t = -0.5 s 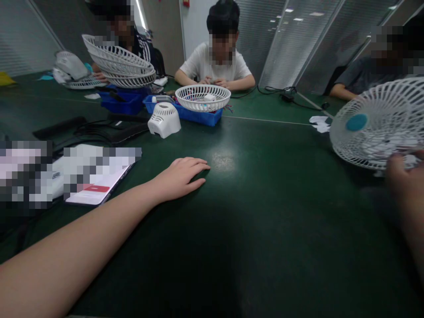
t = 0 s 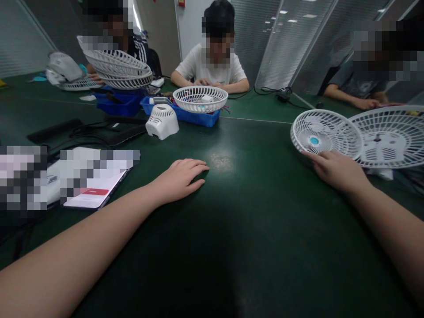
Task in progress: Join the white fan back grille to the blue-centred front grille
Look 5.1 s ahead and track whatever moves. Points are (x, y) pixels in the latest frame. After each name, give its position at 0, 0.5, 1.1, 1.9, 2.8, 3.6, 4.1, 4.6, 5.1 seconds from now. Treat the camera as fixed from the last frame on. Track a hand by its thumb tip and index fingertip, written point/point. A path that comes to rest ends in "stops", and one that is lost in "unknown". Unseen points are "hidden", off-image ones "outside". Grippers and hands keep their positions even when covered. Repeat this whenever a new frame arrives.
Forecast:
white front grille with blue centre: (325, 137) (355, 167) (350, 164) (253, 154) (223, 264) stops
white fan back grille: (392, 138) (392, 138) (392, 138) (392, 138) (375, 139) (334, 129) (255, 140) stops
left hand: (205, 180)/(209, 170) (205, 181)/(209, 170) (204, 175)/(208, 165) (190, 148)/(185, 136) (203, 175)/(219, 177) (213, 186)/(219, 184) (210, 186)/(218, 183) (209, 186)/(218, 181) (208, 187)/(219, 175)
right hand: (314, 163)/(306, 151) (302, 159)/(301, 153) (303, 159)/(305, 163) (294, 164)/(285, 163) (338, 158)/(350, 159) (297, 164)/(298, 159) (264, 188)/(251, 183) (274, 183)/(265, 186) (278, 184)/(268, 183)

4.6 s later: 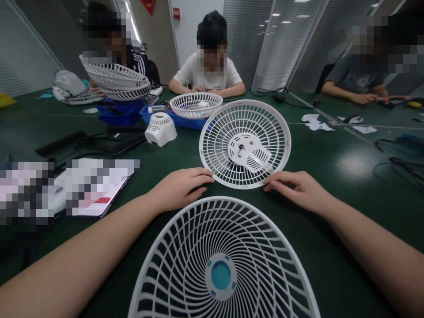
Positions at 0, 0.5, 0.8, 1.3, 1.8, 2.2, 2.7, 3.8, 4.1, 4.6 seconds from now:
white fan back grille: (245, 145) (245, 144) (245, 145) (244, 145) (241, 152) (238, 154) stops
left hand: (206, 190)/(215, 184) (205, 191)/(216, 179) (206, 190)/(215, 178) (206, 181)/(208, 173) (200, 177)/(201, 178) (201, 181)/(200, 184) (200, 183)/(202, 181) (205, 194)/(203, 189) (206, 195)/(205, 191) (207, 195)/(207, 193)
right hand: (270, 184)/(262, 187) (274, 185)/(265, 184) (276, 180)/(271, 177) (275, 180)/(274, 178) (275, 191)/(276, 191) (272, 194)/(272, 195) (271, 194)/(271, 194) stops

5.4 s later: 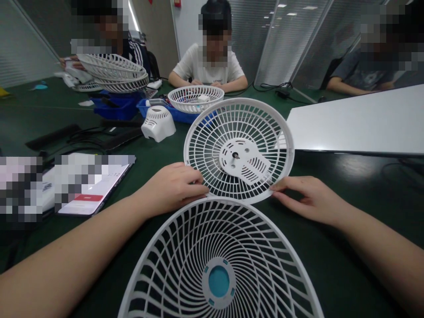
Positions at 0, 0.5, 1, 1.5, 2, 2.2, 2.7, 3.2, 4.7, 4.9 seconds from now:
white front grille with blue centre: (219, 273) (219, 273) (219, 273) (219, 273) (219, 273) (219, 273) (219, 273) (219, 273) (239, 271) (239, 270)
white fan back grille: (238, 152) (238, 153) (235, 153) (232, 153) stops
left hand: (205, 196)/(207, 192) (202, 196)/(210, 191) (199, 194)/(205, 192) (199, 195)/(203, 193) (198, 194)/(201, 193) (198, 194)/(200, 194) (200, 195)/(202, 194) (199, 196)/(201, 194) (204, 215)/(219, 191) (204, 215)/(219, 191)

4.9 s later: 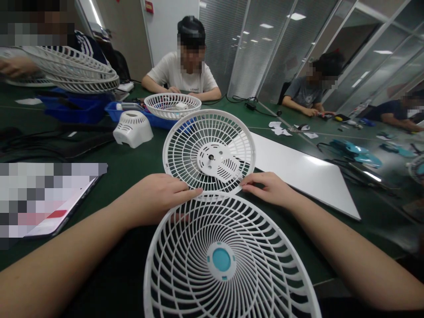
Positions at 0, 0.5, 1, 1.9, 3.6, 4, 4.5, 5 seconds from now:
white front grille with blue centre: (223, 259) (223, 259) (223, 259) (223, 260) (233, 168) (218, 157) (216, 157) (212, 158)
white fan back grille: (209, 155) (210, 155) (209, 155) (210, 155) (211, 137) (211, 137) (219, 152) (214, 153)
left hand: (188, 215)/(201, 192) (188, 215)/(201, 192) (188, 215)/(201, 192) (188, 216)/(201, 192) (185, 213)/(189, 170) (181, 196)/(165, 136) (181, 196)/(166, 135) (181, 193)/(169, 135)
right hand: (244, 188)/(239, 189) (244, 188)/(240, 189) (244, 188)/(240, 189) (244, 188)/(240, 189) (264, 187)/(253, 169) (243, 186)/(262, 145) (242, 189)/(257, 142) (242, 192)/(256, 143)

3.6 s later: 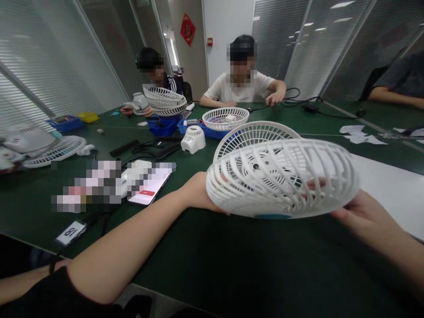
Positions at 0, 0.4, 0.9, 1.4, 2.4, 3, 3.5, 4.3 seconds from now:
white front grille with blue centre: (282, 179) (264, 166) (261, 166) (258, 166) stops
white fan back grille: (258, 146) (258, 146) (266, 161) (260, 162) stops
left hand: (228, 214)/(234, 175) (226, 198)/(218, 145) (225, 198)/(218, 144) (225, 195)/(221, 145) (225, 194)/(216, 143) stops
right hand: (323, 207)/(309, 183) (293, 201)/(322, 157) (291, 204)/(316, 152) (291, 208)/(313, 154) (293, 208)/(311, 166) (294, 208)/(316, 168) (288, 208)/(279, 182) (289, 202)/(277, 182)

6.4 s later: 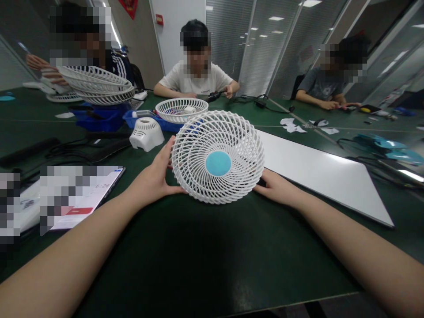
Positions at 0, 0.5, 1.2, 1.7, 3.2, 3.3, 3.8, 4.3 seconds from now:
white front grille with blue centre: (218, 159) (218, 159) (217, 159) (213, 160) hidden hidden (197, 151) (200, 150)
white fan back grille: (221, 155) (220, 154) (220, 155) (217, 156) (211, 153) stops
left hand: (189, 192)/(174, 137) (188, 192)/(173, 137) (170, 164)/(179, 147) unknown
right hand: (249, 185)/(238, 171) (251, 181)/(240, 173) (253, 179)/(245, 174) (251, 184)/(242, 177) (237, 207)/(220, 195) (236, 205)/(221, 191) (227, 198)/(220, 184) (230, 195)/(224, 187)

